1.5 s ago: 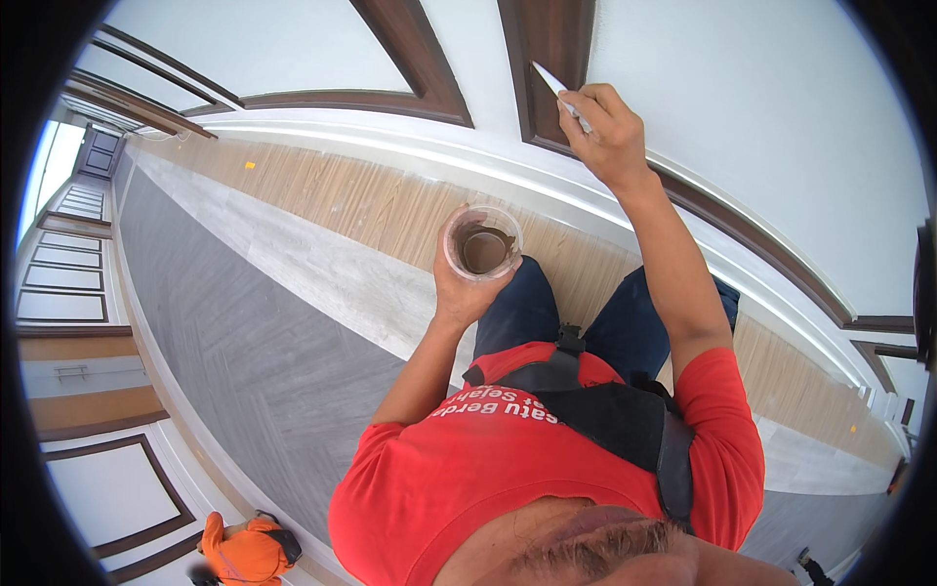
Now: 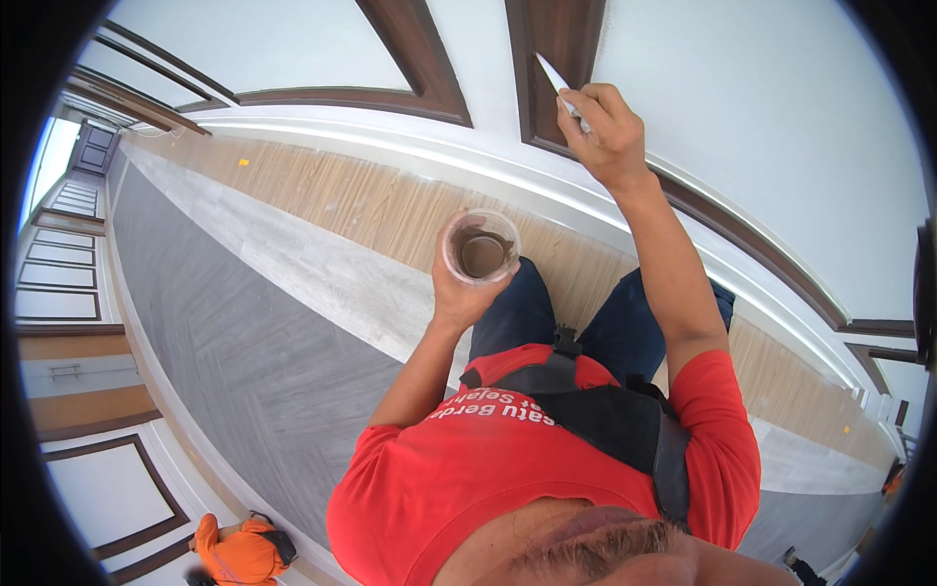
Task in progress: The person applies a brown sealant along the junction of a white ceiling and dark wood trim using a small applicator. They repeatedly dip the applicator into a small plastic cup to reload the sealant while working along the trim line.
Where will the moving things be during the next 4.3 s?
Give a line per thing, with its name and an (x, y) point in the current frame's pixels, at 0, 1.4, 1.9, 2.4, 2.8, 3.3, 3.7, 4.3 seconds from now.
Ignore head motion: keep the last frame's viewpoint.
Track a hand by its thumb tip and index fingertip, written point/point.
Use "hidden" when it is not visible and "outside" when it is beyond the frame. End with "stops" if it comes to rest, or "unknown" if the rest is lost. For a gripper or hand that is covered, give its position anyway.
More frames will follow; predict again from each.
clear plastic cup of brown sealant: (482, 249) (485, 251) (487, 251) (486, 250) (492, 249) (527, 252) (521, 254) (519, 257)
white tapered applicator: (565, 92) (559, 118) (560, 113) (560, 108) (593, 108) (586, 246) (543, 252) (535, 248)
left hand: (516, 270)/(465, 214) (520, 274)/(471, 215) (520, 272)/(471, 215) (520, 272)/(471, 215) (524, 272)/(478, 212) (548, 275)/(515, 215) (550, 276)/(517, 214) (550, 283)/(515, 218)
right hand: (566, 106)/(568, 95) (562, 129)/(562, 120) (563, 124)/(561, 114) (563, 119)/(562, 110) (601, 129)/(612, 113) (599, 261)/(593, 241) (559, 273)/(547, 256) (548, 271)/(532, 252)

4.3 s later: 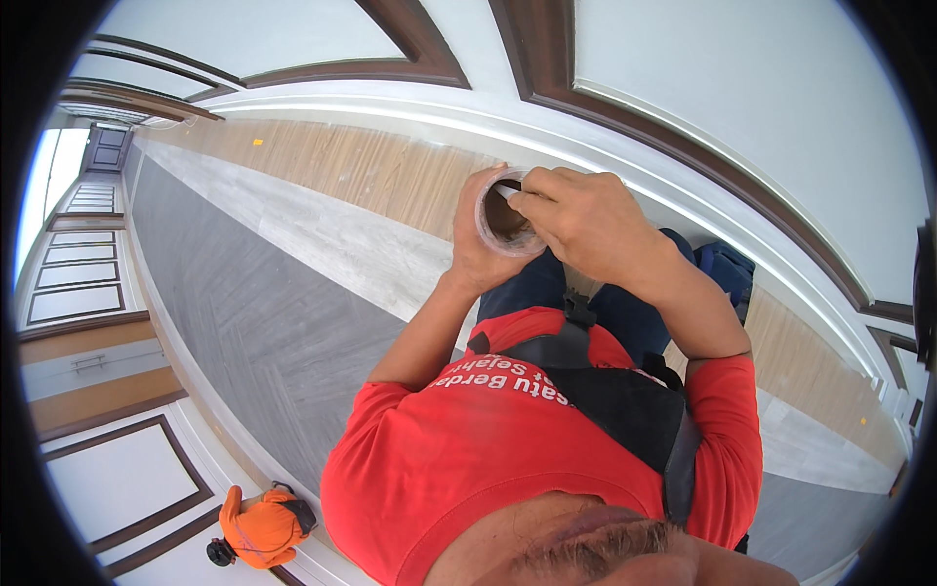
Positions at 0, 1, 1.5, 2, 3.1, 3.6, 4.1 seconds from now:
clear plastic cup of brown sealant: (512, 212) (511, 207) (508, 202) (507, 195) (502, 175) (487, 179) (465, 203)
white tapered applicator: (524, 201) (539, 195) (531, 200) (545, 184) (568, 166) (588, 57) (566, 67)
left hand: (547, 239)/(506, 172) (543, 231)/(497, 164) (545, 227)/(494, 157) (545, 218)/(491, 152) (538, 198)/(480, 137) (526, 202)/(468, 143) (501, 221)/(449, 170)
right hand: (540, 225)/(520, 205) (552, 211)/(540, 191) (542, 212)/(538, 188) (557, 200)/(553, 174) (584, 177)/(583, 153) (598, 79)/(607, 66) (565, 77)/(572, 66)

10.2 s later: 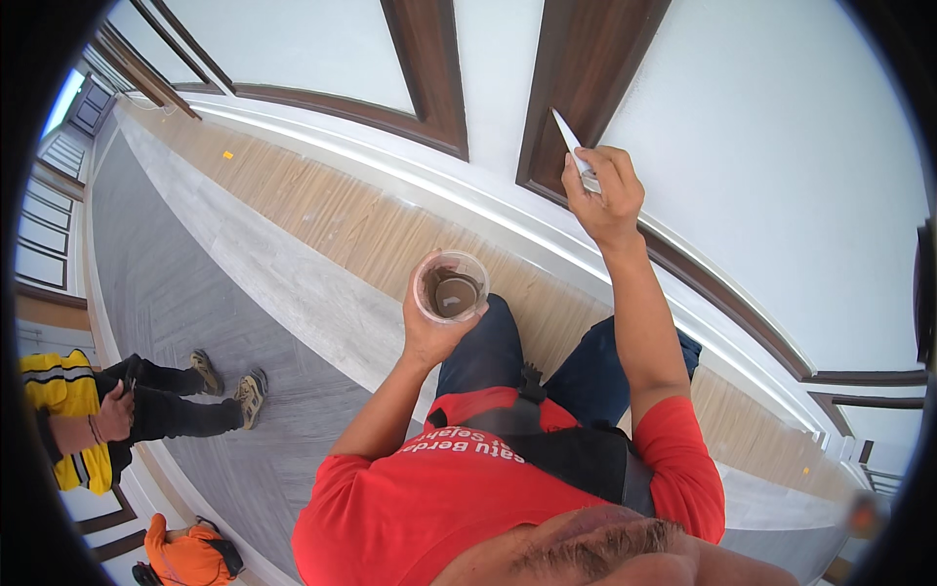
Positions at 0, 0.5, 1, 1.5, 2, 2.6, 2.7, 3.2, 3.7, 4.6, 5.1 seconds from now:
clear plastic cup of brown sealant: (452, 289) (453, 287) (454, 290) (453, 289) (452, 289) (451, 288) (451, 288) (452, 288) (451, 288) (442, 285) (489, 282)
white tapered applicator: (577, 149) (573, 150) (579, 137) (578, 145) (561, 173) (557, 186) (558, 183) (567, 159) (566, 156) (584, 245) (616, 245)
right hand: (573, 158)/(581, 152) (569, 161)/(576, 155) (574, 147)/(583, 140) (572, 155)/(580, 148) (560, 185)/(563, 178) (557, 195)/(560, 189) (559, 191)/(562, 185) (566, 174)/(573, 169) (565, 171)/(570, 165) (573, 236)/(576, 226) (611, 259)/(620, 241)

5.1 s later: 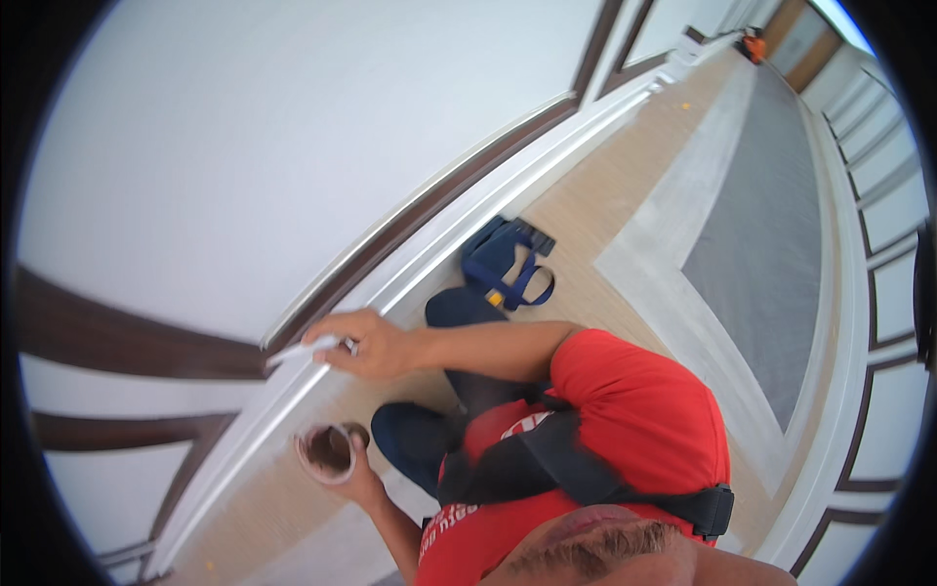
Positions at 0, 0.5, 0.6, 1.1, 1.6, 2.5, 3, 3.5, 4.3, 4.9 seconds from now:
clear plastic cup of brown sealant: (328, 453) (331, 473) (333, 475) (333, 481) stops
white tapered applicator: (312, 347) (263, 361) (247, 351) (208, 340) (202, 331) (199, 331) (199, 330) (228, 339) (183, 330) (174, 327)
left hand: (355, 435)/(296, 434) (359, 460)/(298, 468) (361, 461)/(299, 470) (359, 466)/(302, 477) stops
right hand: (323, 358)/(310, 341) (274, 360)/(266, 348) (260, 353)/(254, 342) (219, 343)/(210, 332) (213, 335)/(204, 325) (212, 335)/(201, 326) (212, 332)/(203, 324) (239, 341)/(230, 333) (194, 333)/(184, 323) (185, 328)/(175, 321)

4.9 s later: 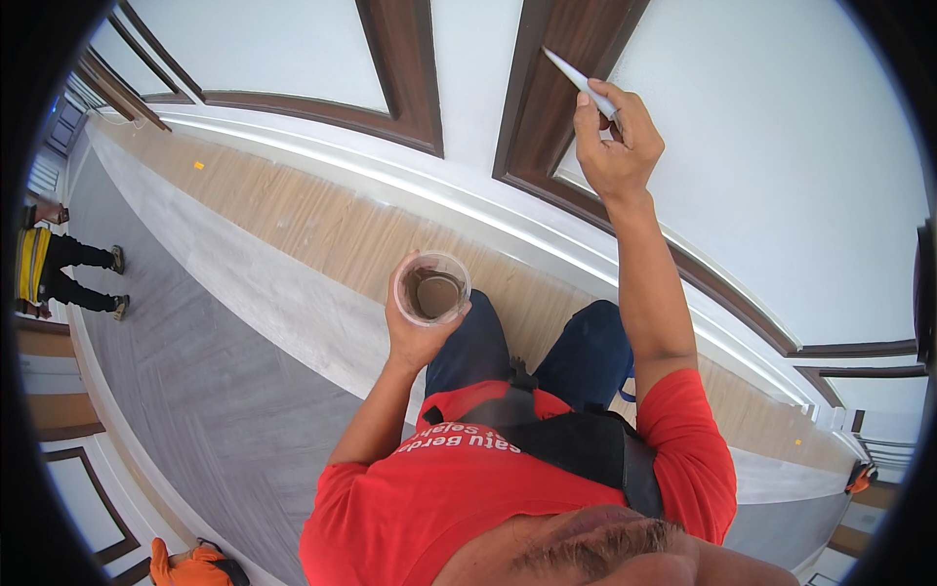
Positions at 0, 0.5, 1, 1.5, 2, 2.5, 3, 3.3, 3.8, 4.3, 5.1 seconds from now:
clear plastic cup of brown sealant: (433, 290) (429, 290) (428, 290) (428, 290) (424, 288) (424, 292) (462, 295) (483, 300) (494, 301) (450, 309) hidden
white tapered applicator: (581, 84) (577, 85) (582, 76) (584, 74) (573, 94) (565, 156) (576, 258) (600, 262) (613, 254) (549, 192) (528, 180)
left hand: (467, 310)/(417, 254) (463, 309)/(412, 255) (461, 309)/(411, 255) (462, 308)/(411, 255) (459, 307)/(410, 254) (459, 311)/(411, 256) (493, 318)/(455, 257) (510, 328)/(476, 262) (520, 330)/(488, 264) (482, 330)/(440, 272) unknown
right hand: (584, 97)/(591, 85) (581, 99)/(588, 85) (583, 91)/(590, 78) (585, 94)/(593, 79) (577, 110)/(581, 95) (568, 174)/(576, 158) (577, 269)/(580, 256) (605, 275)/(605, 262) (624, 267)/(623, 257) (548, 201)/(552, 185) (530, 192)/(527, 180)

